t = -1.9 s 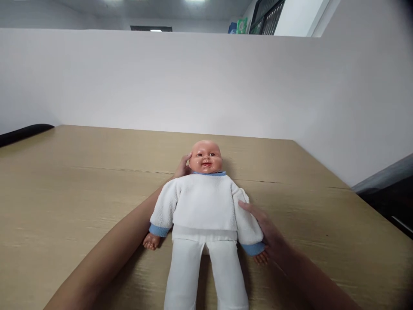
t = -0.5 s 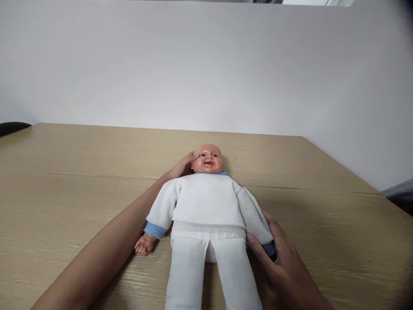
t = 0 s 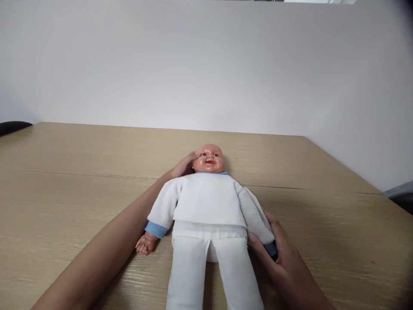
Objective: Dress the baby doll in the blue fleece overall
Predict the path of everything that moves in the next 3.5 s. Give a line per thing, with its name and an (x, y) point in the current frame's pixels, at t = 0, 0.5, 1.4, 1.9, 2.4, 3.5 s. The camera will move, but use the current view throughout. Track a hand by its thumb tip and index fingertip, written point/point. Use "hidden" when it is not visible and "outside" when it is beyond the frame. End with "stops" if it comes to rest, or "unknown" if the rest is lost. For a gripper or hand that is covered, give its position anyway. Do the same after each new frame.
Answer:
left hand: (201, 153)/(211, 155) (188, 150)/(195, 153) unknown

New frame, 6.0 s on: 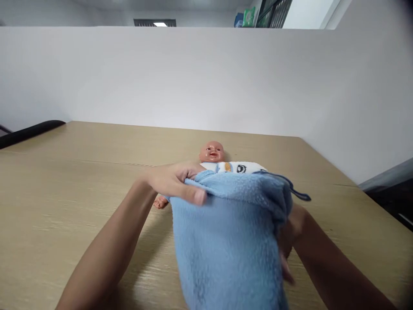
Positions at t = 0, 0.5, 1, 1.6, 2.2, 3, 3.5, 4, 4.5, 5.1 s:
blue fleece overall: (229, 237) (235, 223) (232, 255) (219, 267) (214, 223) (209, 271) (207, 265) (214, 247) (224, 249) (225, 249)
left hand: (208, 210)/(194, 201) (205, 178)/(203, 181) (201, 275)/(213, 242) (197, 262)/(193, 257) (197, 215)/(194, 212) (188, 267)/(187, 266) (179, 253)/(179, 234) (181, 246)/(185, 227) (228, 240)/(219, 224) (225, 261)/(230, 251)

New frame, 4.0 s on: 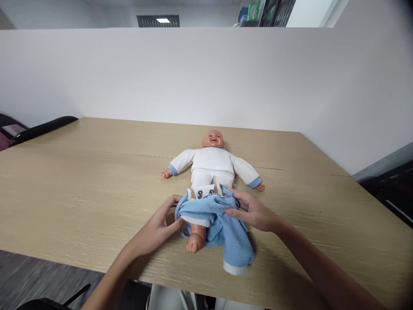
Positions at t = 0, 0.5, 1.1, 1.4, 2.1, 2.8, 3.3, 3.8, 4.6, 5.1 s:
blue fleece overall: (216, 217) (224, 218) (225, 217) (223, 219) (224, 216) (225, 213) (224, 215) (223, 236) (219, 245) (224, 224)
left hand: (189, 214)/(191, 202) (227, 207)/(220, 199) (224, 221)/(229, 218) (223, 214)/(229, 218) (216, 216)/(225, 217) (214, 222)/(227, 212) (223, 221)/(233, 210) (222, 225)/(225, 215) (218, 240)/(229, 214) (224, 228)/(235, 207)
right hand: (226, 212)/(215, 194) (241, 201)/(230, 190) (243, 200)/(232, 204) unknown

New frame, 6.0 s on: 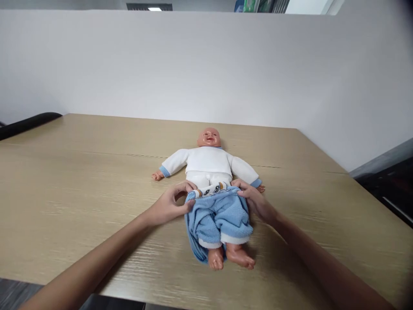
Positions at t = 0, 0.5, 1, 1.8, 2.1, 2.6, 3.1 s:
blue fleece overall: (217, 217) (218, 220) (211, 211) (209, 200) stops
left hand: (199, 200)/(193, 201) (199, 215)/(196, 215) (188, 188)/(189, 191) (193, 169)/(193, 172) (196, 169)/(191, 174) (189, 172)/(185, 177) (188, 173)/(187, 175)
right hand: (238, 192)/(236, 194) (233, 192)/(228, 193) (232, 192)/(228, 192) (227, 175)/(225, 177) (227, 177)/(228, 180) (230, 174)/(226, 176) (233, 173)/(226, 173)

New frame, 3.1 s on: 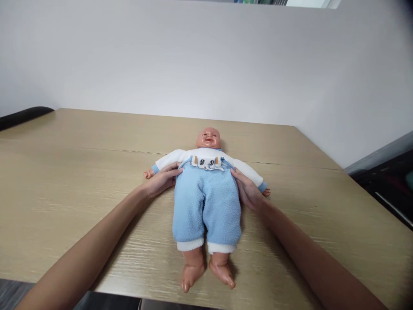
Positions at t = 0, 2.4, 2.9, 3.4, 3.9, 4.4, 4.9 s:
left hand: (185, 170)/(184, 171) (185, 164)/(182, 172) (182, 167)/(185, 166) (183, 168)/(184, 168) (182, 161)/(179, 169) (179, 160)/(179, 162) (177, 161)/(178, 162)
right hand: (230, 169)/(223, 169) (230, 171)/(229, 176) (232, 169)/(226, 167) (233, 166)/(224, 163) (234, 168)/(236, 175) (221, 147)/(223, 154) unknown

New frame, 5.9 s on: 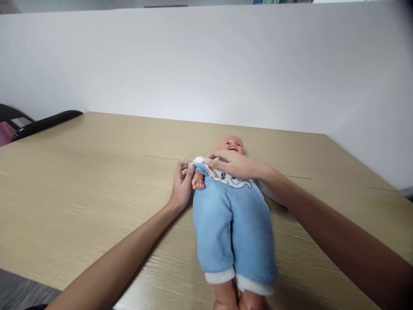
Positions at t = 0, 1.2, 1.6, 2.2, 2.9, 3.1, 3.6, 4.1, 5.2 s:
baby doll in white top: (230, 191) (231, 195) (231, 195) (231, 195) (231, 195) (230, 193) (235, 198) (236, 197) (232, 197)
right hand: (206, 165)/(203, 164) (219, 159)/(224, 160) (218, 157)/(223, 158) (222, 164)/(225, 164) (275, 202)/(279, 182) (287, 207)/(287, 194) (270, 178)/(278, 162) (265, 185)/(257, 184) (264, 173)/(263, 181)

